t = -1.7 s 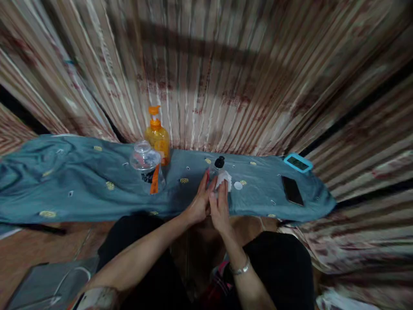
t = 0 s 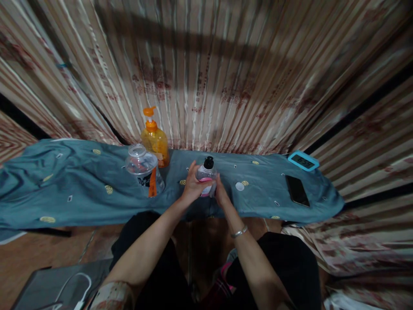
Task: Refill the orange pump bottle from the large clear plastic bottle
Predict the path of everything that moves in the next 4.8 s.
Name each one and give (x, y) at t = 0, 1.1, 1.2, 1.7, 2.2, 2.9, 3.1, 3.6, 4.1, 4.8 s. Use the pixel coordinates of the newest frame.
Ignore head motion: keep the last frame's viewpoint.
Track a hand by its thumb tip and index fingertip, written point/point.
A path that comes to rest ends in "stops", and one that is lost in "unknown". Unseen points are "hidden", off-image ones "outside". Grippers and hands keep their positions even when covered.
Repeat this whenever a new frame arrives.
small clear bottle with black cap and pink label: (206, 177) (196, 171) (195, 172) (194, 171) (197, 173) (192, 171) (189, 170) (193, 169) (197, 169) (204, 173)
white tissue: (214, 187) (208, 212) (215, 202) (214, 184) (213, 187) (213, 191) (214, 190) (208, 193) (207, 193) (208, 177)
left hand: (215, 182)/(205, 167) (207, 171)/(195, 162) (205, 170)/(193, 161) (205, 170)/(193, 161) (209, 170)/(196, 161) (200, 169)/(190, 160) (197, 167)/(186, 159) (202, 166)/(191, 158) (208, 166)/(195, 158) (207, 177)/(203, 163)
right hand: (209, 173)/(205, 173) (207, 202)/(207, 201) (212, 208)/(212, 206) (217, 173)/(216, 171) unknown

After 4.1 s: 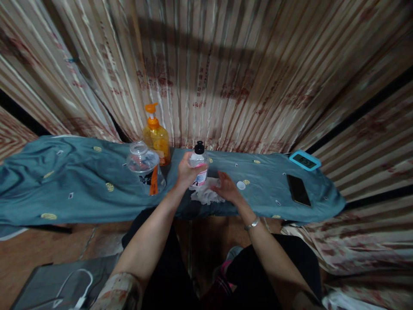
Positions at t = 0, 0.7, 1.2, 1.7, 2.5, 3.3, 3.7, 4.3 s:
small clear bottle with black cap and pink label: (199, 167) (206, 171) (206, 175) (208, 175) (208, 174) (212, 175) (221, 167) (215, 169)
white tissue: (208, 192) (209, 175) (206, 176) (196, 173) (201, 179) (200, 189) (208, 199) hidden
left hand: (209, 164)/(196, 157) (209, 175)/(204, 162) (207, 186)/(205, 166) (200, 164)/(199, 157) (196, 167)/(201, 162) (197, 168)/(205, 174) (205, 177)/(213, 181) unknown
right hand: (209, 180)/(212, 173) (214, 172)/(215, 167) (214, 181)/(210, 174) (204, 175)/(207, 165) (203, 172)/(208, 166) (212, 170)/(215, 169) (222, 159)/(224, 159) (216, 164)/(219, 163)

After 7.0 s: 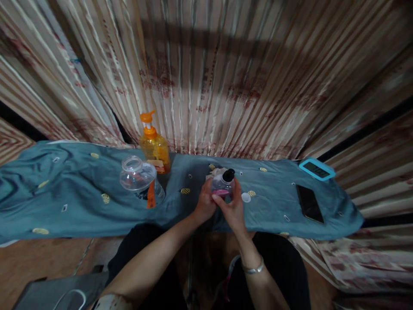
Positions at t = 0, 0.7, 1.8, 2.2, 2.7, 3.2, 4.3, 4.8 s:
small clear bottle with black cap and pink label: (222, 184) hidden (250, 167) (250, 170) stops
left hand: (222, 194)/(218, 179) (232, 208)/(227, 182) (226, 207)/(221, 183) (220, 201)/(212, 177) unknown

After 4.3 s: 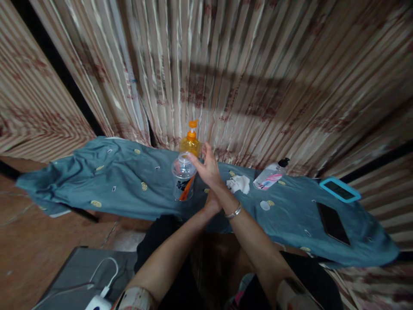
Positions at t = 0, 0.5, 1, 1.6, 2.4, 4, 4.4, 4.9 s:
orange translucent bottle: (190, 150) (190, 150) (223, 161) (233, 180) (233, 182) (239, 182) stops
orange pump head with tube: (192, 132) (193, 132) (239, 142) (246, 161) (248, 164) (253, 164) (255, 165) (257, 167)
right hand: (188, 154)/(196, 144) (183, 134)/(187, 132) (228, 144)/(229, 144) (238, 167)/(238, 164) (242, 172)/(242, 163) (247, 173)/(245, 168) (249, 175)/(245, 168) (250, 175)/(246, 168)

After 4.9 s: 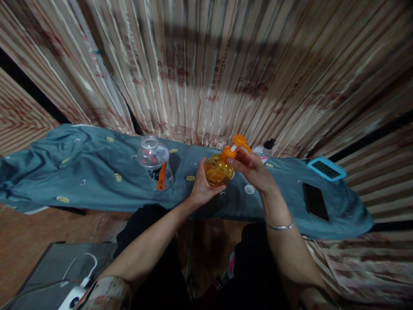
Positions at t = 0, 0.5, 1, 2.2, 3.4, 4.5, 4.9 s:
orange translucent bottle: (219, 171) (222, 170) (225, 171) (207, 162) (206, 160) (205, 156) (203, 157)
orange pump head with tube: (232, 151) (247, 143) (297, 132) (350, 198) (253, 238) (265, 188) (261, 189)
left hand: (226, 187)/(206, 157) (228, 188)/(208, 158) (229, 191)/(211, 158) (216, 177)/(195, 150) (216, 175)/(194, 148) (216, 172)/(193, 145) (213, 171)/(190, 145)
right hand: (224, 161)/(223, 153) (234, 150)/(237, 146) (281, 141)/(286, 132) (312, 193)/(328, 178) (254, 240)/(244, 229) (262, 196)/(269, 192) (253, 190)/(258, 183)

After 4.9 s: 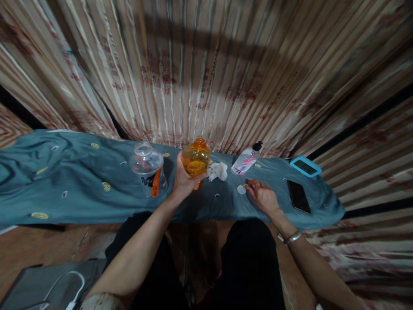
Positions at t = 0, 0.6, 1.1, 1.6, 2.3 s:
white tissue: (218, 171) (215, 172) (218, 186) (206, 194) (207, 195)
orange translucent bottle: (196, 161) (192, 159) (188, 155) stops
left hand: (207, 175)/(183, 150) (203, 173)/(178, 149) (201, 169)/(175, 145) stops
right hand: (244, 190)/(249, 184) (215, 166)/(219, 164) (218, 170)/(219, 170) (210, 188)/(212, 180) (206, 197)/(209, 189)

